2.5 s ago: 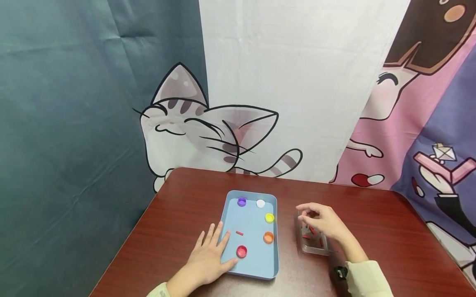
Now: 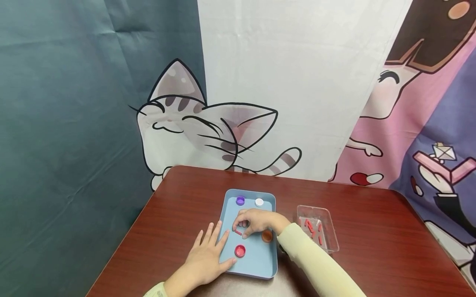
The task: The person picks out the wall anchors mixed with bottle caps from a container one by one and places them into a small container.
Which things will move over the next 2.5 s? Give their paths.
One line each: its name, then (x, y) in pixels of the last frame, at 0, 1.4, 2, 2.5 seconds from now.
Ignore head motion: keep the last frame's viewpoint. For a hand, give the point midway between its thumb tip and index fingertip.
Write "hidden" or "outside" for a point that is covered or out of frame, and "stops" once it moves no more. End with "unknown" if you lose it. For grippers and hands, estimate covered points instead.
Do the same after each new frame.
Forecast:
red wall anchor: (238, 233) (240, 228) (262, 218) (290, 218)
right hand: (238, 237) (242, 233) (263, 224) (289, 222)

